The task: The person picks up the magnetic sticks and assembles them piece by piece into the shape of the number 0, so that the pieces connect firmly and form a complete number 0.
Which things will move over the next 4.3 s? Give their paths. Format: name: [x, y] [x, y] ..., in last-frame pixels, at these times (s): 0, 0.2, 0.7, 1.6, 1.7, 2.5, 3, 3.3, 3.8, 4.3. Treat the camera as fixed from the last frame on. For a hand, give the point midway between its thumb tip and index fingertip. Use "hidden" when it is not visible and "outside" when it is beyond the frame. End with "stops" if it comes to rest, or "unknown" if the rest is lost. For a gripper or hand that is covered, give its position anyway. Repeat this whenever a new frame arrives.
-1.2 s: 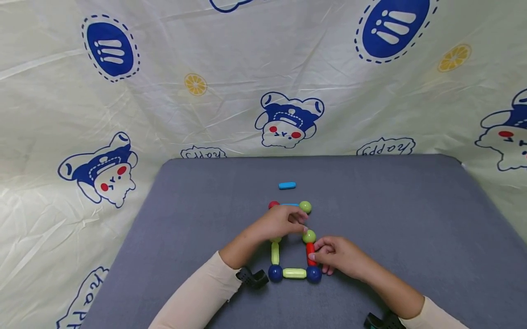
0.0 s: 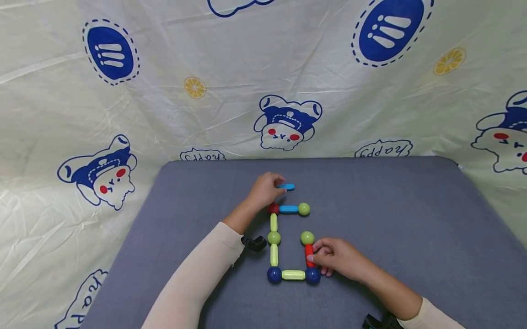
blue magnetic stick: [287, 186] [287, 187] [286, 188] [287, 187] [289, 191] [304, 219] stops
left hand: [294, 186] [294, 185] [292, 187] [295, 189] [297, 193] [313, 223] [314, 223] [314, 225] [309, 219] [294, 219]

